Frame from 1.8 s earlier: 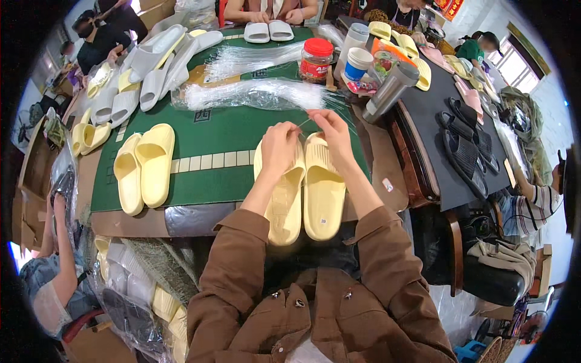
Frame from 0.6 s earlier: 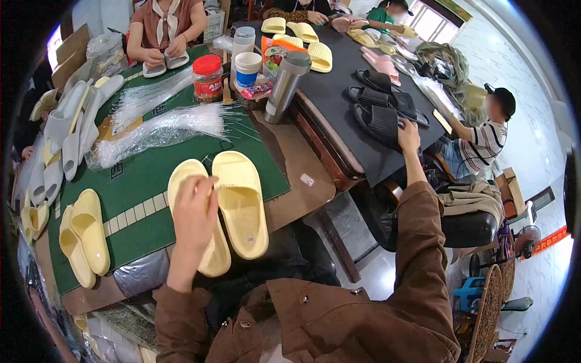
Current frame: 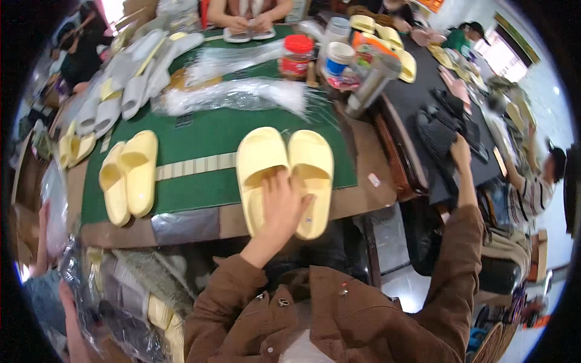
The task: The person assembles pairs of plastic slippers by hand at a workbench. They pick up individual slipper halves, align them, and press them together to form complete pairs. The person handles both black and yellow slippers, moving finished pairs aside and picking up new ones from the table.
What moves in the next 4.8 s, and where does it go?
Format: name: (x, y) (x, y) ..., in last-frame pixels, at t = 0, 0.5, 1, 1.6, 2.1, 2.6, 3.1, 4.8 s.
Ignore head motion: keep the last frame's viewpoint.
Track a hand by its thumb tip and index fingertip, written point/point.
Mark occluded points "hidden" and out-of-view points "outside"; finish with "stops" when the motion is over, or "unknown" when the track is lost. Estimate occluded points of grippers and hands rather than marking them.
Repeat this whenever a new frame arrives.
yellow slipper: (262, 180) (204, 174) (114, 186) stops
yellow slipper: (311, 181) (251, 166) (141, 171) (136, 173) stops
black slipper: (438, 150) (367, 198) (264, 188) (251, 185) (251, 183) (260, 195) (259, 191) (259, 189)
black slipper: (457, 132) (395, 174) (306, 177) (294, 177) (301, 185) (301, 185) (301, 185) (306, 185)
clear zip tie: hidden hidden hidden hidden (309, 180) (362, 175) (304, 212) (280, 151)
left hand: (313, 195)/(301, 168) (232, 171)/(230, 153) (128, 178)/(128, 165) (261, 169)/(255, 142) (292, 157)/(289, 131) (294, 162)/(292, 146) (270, 199)/(280, 179) (278, 190)/(268, 174)
right hand: (458, 144)/(460, 133) (392, 186)/(399, 182) (283, 166)/(296, 164) (302, 173)/(297, 170) (329, 186)/(317, 176) (445, 208)/(433, 203) (330, 255)/(322, 261) (297, 171)/(301, 171)

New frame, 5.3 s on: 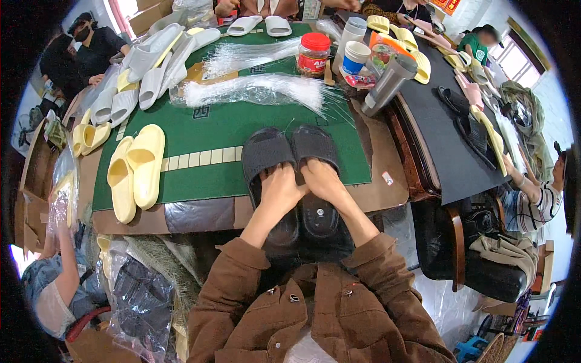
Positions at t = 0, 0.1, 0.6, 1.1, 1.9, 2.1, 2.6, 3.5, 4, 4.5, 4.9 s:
clear zip tie: (292, 141) (293, 141) (289, 135) (293, 132) (287, 127) (290, 129) (295, 120) (292, 120) stops
left hand: (308, 185)/(288, 167) (303, 177)/(288, 171) (307, 171)/(291, 170) (308, 172)/(290, 173) (308, 176)/(289, 171) (305, 202)/(289, 200) (301, 123)/(293, 117) (285, 118)/(284, 118) (284, 121)/(283, 120) stops
right hand: (304, 166)/(308, 169) (305, 167)/(308, 169) (322, 158)/(320, 156) (314, 128)/(321, 130) (284, 115)/(291, 120) (290, 115)/(297, 117) (298, 111)/(301, 116) (298, 117)/(297, 117) (295, 120)/(292, 118) stops

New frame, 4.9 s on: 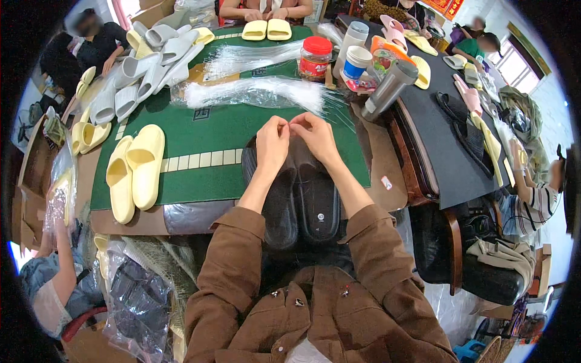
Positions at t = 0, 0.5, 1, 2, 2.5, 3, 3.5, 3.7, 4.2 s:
black slipper: (274, 191) (274, 191) (274, 191) (274, 191) (279, 195) (277, 172) (263, 152) (236, 146) (199, 147)
black slipper: (318, 186) (318, 186) (318, 186) (318, 186) (318, 186) (324, 186) (308, 172) (284, 166) (235, 169)
black slipper: (473, 144) (473, 144) (473, 144) (473, 144) (473, 144) (471, 142) (468, 143) (468, 144) (438, 157)
black slipper: (453, 107) (453, 107) (453, 107) (453, 107) (453, 107) (453, 107) (453, 107) (457, 109) (447, 120)
clear zip tie: (290, 124) (290, 124) (301, 120) (302, 124) (317, 132) (295, 119) (295, 119) (267, 110) hidden
left hand: (286, 125)/(284, 125) (289, 128)/(287, 126) (290, 131)/(288, 131) (283, 133)/(291, 125) (299, 139)/(302, 132) (312, 184)/(325, 158) (277, 173)/(298, 150) (252, 163)/(268, 144) (209, 160)/(224, 145)
right hand: (294, 124)/(292, 122) (294, 124)/(295, 123) (324, 105)/(322, 106) (343, 94)/(341, 95) (476, 114)/(474, 113) (482, 152)/(488, 149) (474, 138)/(481, 147) (473, 140)/(477, 151) (443, 149)/(450, 163)

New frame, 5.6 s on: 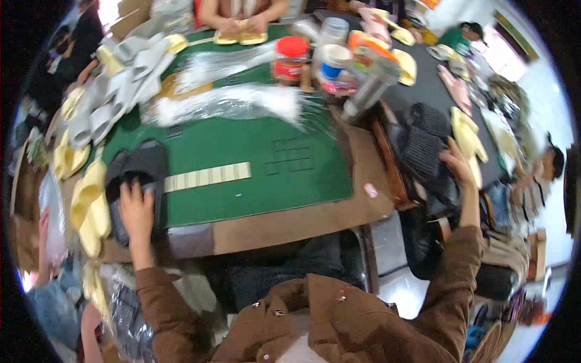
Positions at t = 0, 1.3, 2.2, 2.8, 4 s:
black slipper: (119, 195) (106, 206) stops
black slipper: (148, 186) (132, 193) stops
black slipper: (427, 163) (291, 193) (284, 194) (271, 200) (266, 208)
black slipper: (430, 127) (336, 183) (330, 206) stops
clear zip tie: hidden hidden hidden (310, 116) (255, 143)
left hand: (147, 192)/(135, 180) (209, 205)/(204, 184) (319, 179)/(326, 154) (305, 189)/(320, 166) (302, 183)/(295, 158)
right hand: (442, 156)/(447, 139) (311, 173)/(325, 174) (417, 48)/(400, 30) (325, 117)/(318, 113) (309, 125)/(301, 116)

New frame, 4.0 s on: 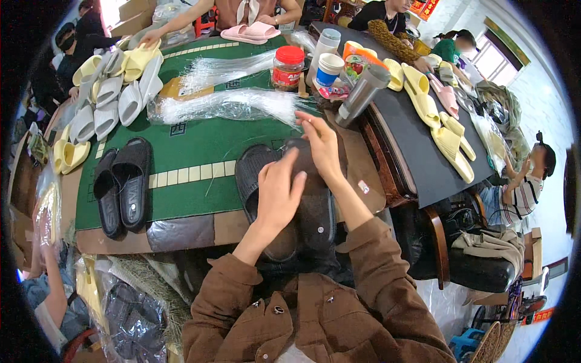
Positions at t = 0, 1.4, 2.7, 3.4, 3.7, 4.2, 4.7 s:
clear zip tie: (254, 141) (320, 235) (282, 150) (280, 150) (278, 150) (279, 148) (279, 144)
left hand: (299, 175)/(292, 152) (302, 217)/(309, 213) (300, 201)/(267, 182) (295, 191)/(281, 188) (298, 188)/(282, 177) (298, 188)/(284, 184) (299, 186)/(282, 185)
right hand: (305, 124)/(297, 116) (313, 195)/(307, 196) (302, 186)/(305, 188) (297, 186)/(300, 189) (300, 182)/(300, 185) (316, 208)/(312, 195) (321, 139)/(323, 136)

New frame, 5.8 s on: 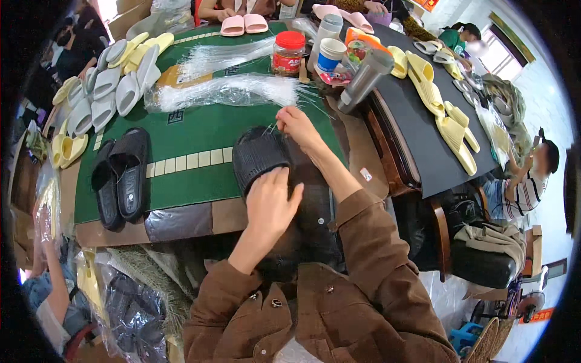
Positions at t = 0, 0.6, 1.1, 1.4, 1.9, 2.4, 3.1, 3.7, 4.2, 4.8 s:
black slipper: (264, 185) (270, 192) (270, 192) (270, 192) (270, 192) (270, 192) (270, 192) (265, 194) (265, 195) (272, 194)
yellow ribbed slipper: (456, 143) (456, 143) (456, 143) (456, 143) (456, 143) (456, 143) (456, 143) (455, 141) (419, 150) (423, 143)
yellow ribbed slipper: (462, 124) (462, 124) (462, 124) (462, 124) (462, 124) (462, 124) (462, 124) (462, 124) (462, 124) (439, 129)
clear zip tie: (273, 128) (277, 117) (275, 119) (275, 120) (276, 119) (274, 118) (277, 115) (284, 125) (285, 126) hidden
left hand: (297, 179)/(284, 168) (270, 118)/(272, 121) (271, 120)/(270, 120) (273, 122)/(272, 121) (273, 123)/(272, 123) (274, 121)/(271, 122) (268, 122)/(269, 121) (274, 127)/(275, 128) (275, 128)/(276, 129) (305, 150)/(306, 137)
right hand: (279, 113)/(277, 119) (289, 109)/(284, 105) (282, 115)/(277, 115) (281, 116)/(277, 117) (284, 114)/(278, 115) (282, 117)/(278, 117) (393, 103)/(390, 104) (450, 142)/(457, 145) (432, 166)/(431, 164) (433, 137)/(442, 135)

